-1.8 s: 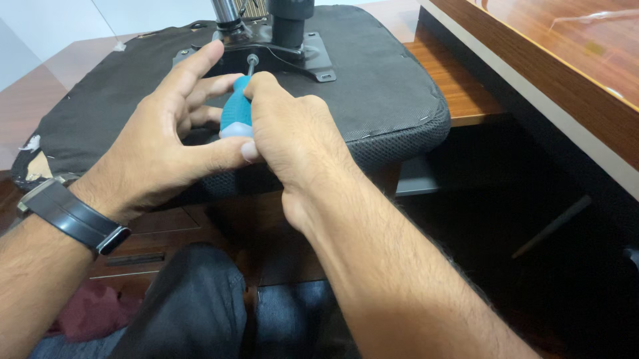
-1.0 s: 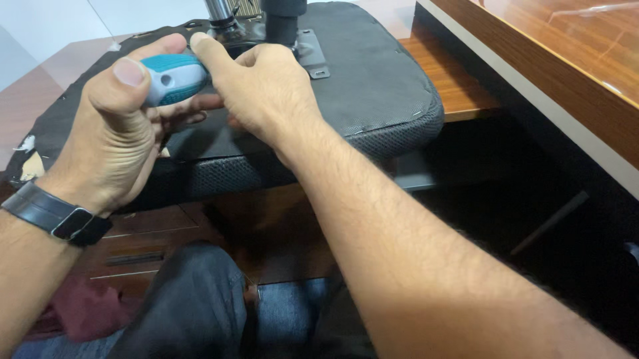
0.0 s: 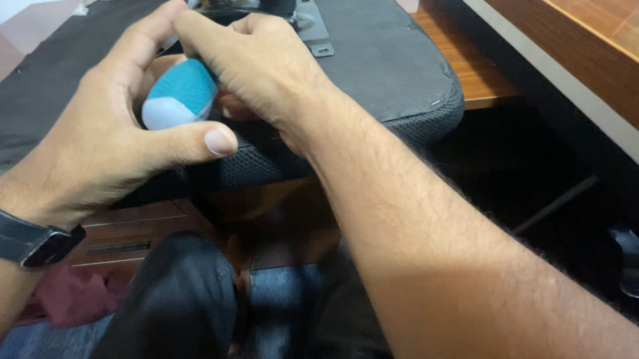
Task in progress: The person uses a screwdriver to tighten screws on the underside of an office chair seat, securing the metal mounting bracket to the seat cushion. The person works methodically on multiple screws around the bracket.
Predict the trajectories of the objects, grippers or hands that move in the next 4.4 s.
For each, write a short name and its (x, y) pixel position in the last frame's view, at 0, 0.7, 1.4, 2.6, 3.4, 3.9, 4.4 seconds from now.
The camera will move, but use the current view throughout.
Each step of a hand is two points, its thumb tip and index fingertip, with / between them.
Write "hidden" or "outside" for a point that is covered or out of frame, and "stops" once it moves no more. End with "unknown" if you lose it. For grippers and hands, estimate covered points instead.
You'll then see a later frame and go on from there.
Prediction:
teal and white screwdriver: (184, 92) (196, 86) (220, 79) (222, 84) (217, 84) (212, 83) (210, 83)
left hand: (228, 150)/(194, 7) (220, 133)/outside (220, 130)/outside (226, 137)/outside (221, 130)/outside (209, 121)/(160, 1) (203, 112)/outside
right hand: (185, 28)/(209, 76) (192, 42)/(199, 68) (226, 34)/(220, 64) (212, 25)/(211, 72) (207, 37)/(216, 71) (202, 42)/(213, 77) (201, 40)/(218, 84)

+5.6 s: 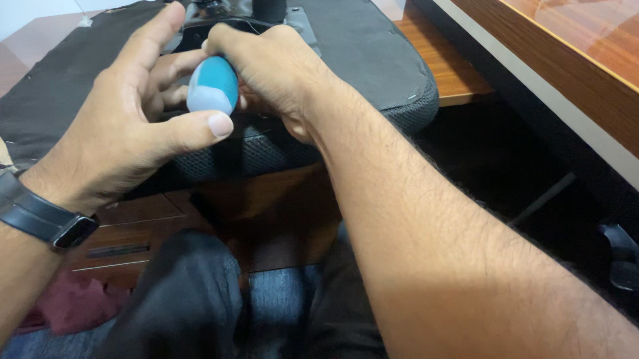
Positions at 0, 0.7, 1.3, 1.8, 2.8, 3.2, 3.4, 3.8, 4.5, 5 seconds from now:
teal and white screwdriver: (214, 84) (213, 85) (221, 82) (217, 76) (216, 79) (219, 82) (228, 77) (213, 80) (220, 83) (221, 87)
left hand: (220, 131)/(171, 9) (220, 123)/outside (230, 126)/(174, 4) (229, 122)/(173, 7) (219, 112)/(179, 0) (229, 125)/(185, 1) (225, 117)/outside (225, 123)/(189, 2) (222, 126)/(182, 5) (224, 122)/(190, 3)
right hand: (211, 47)/(216, 80) (210, 36)/(216, 75) (221, 38)/(215, 70) (216, 34)/(210, 64) (221, 35)/(212, 63) (212, 42)/(211, 67) (225, 37)/(212, 63) (198, 34)/(206, 75) (207, 47)/(210, 65) (195, 40)/(207, 63)

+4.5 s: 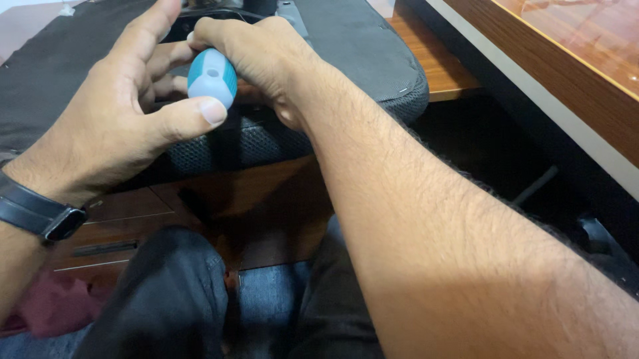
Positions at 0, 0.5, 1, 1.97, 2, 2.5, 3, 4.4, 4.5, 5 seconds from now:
teal and white screwdriver: (212, 75) (212, 79) (201, 75) (206, 81) (206, 81) (206, 81) (206, 83) (203, 80) (203, 81) (196, 82)
left hand: (214, 117)/outside (216, 114)/outside (207, 101)/outside (228, 125)/outside (228, 126)/outside (229, 125)/outside (229, 128)/outside (222, 124)/(181, 5) (223, 125)/(182, 13) (211, 123)/(174, 19)
right hand: (198, 38)/(201, 57) (186, 31)/(198, 55) (193, 32)/(201, 63) (189, 41)/(204, 58) (189, 41)/(205, 58) (192, 44)/(203, 62) (188, 41)/(203, 63) (206, 39)/(208, 68) (208, 36)/(210, 61) (197, 35)/(198, 67)

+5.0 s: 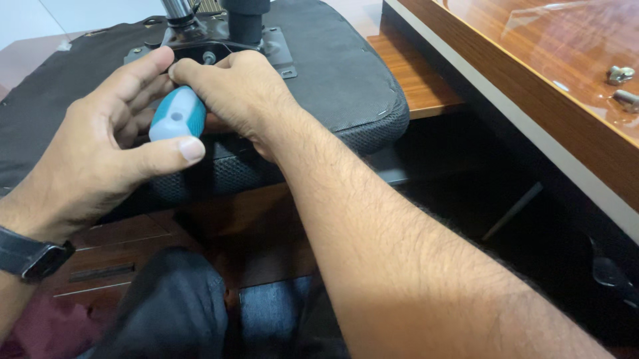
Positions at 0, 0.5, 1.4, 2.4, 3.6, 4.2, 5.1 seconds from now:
teal and white screwdriver: (180, 114) (149, 103) (181, 133) (181, 130) (180, 124) (184, 111) (181, 115)
black office chair seat with metal bracket: (200, 98) (200, 98) (200, 98) (200, 98) (200, 90) (213, 118) (213, 118)
left hand: (193, 153)/(158, 56) (145, 123)/(146, 45) (163, 96)/(163, 67) (199, 160)/(132, 46) (201, 149)/(128, 37) (201, 154)/(151, 55) (199, 158)/(146, 49)
right hand: (179, 70)/(183, 98) (166, 47)/(185, 105) (165, 76)/(190, 113) (169, 83)/(193, 107) (159, 81)/(192, 103) (187, 67)/(188, 95) (172, 78)/(191, 91)

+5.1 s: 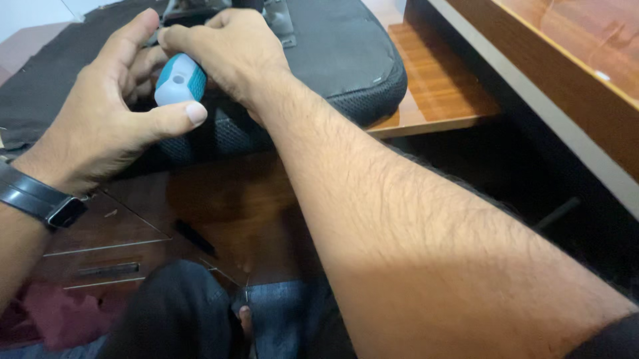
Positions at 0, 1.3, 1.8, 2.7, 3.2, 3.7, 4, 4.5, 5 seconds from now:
teal and white screwdriver: (181, 80) (173, 94) (185, 38) (213, 82) (222, 91) (219, 100) (218, 109) (216, 108) (208, 104)
left hand: (196, 120)/(147, 13) (211, 124)/(205, 83) (206, 144)/(176, 50) (193, 145)/(197, 124) (197, 130)/(191, 132) (190, 126)/(206, 143) (191, 131)/(205, 151) (177, 127)/(212, 147) (173, 122)/(205, 171)

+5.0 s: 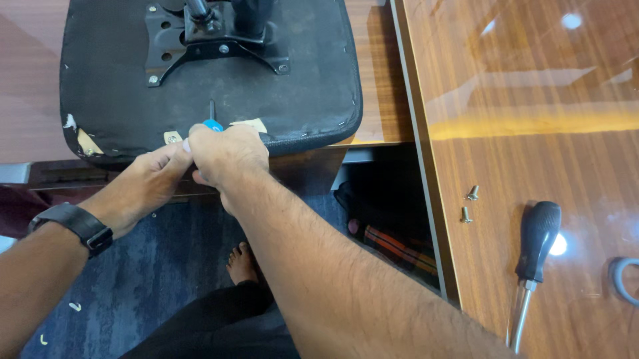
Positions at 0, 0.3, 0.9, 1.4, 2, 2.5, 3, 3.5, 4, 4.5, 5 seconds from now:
teal and white screwdriver: (213, 126) (204, 117) (191, 144) (150, 164) (129, 167) (115, 161) (110, 163) (104, 165) (98, 167) hidden hidden
left hand: (192, 143)/(209, 159) (176, 136)/(207, 157) (182, 147)/(193, 140) (176, 168)/(190, 158) (172, 179)/(180, 173) (178, 175)/(184, 171) (164, 150)/(176, 150) (158, 162)/(166, 155) (180, 166)/(194, 166) (142, 140)/(153, 142) (139, 142)/(160, 140)
right hand: (196, 138)/(214, 147) (201, 128)/(209, 146) (166, 146)/(207, 152) (132, 167)/(180, 167) (115, 164)/(164, 168) (105, 180)/(152, 147) (112, 166)/(139, 173) (89, 181)/(152, 168) (103, 188)/(135, 166) (86, 168)/(134, 157) (102, 178)/(129, 141)

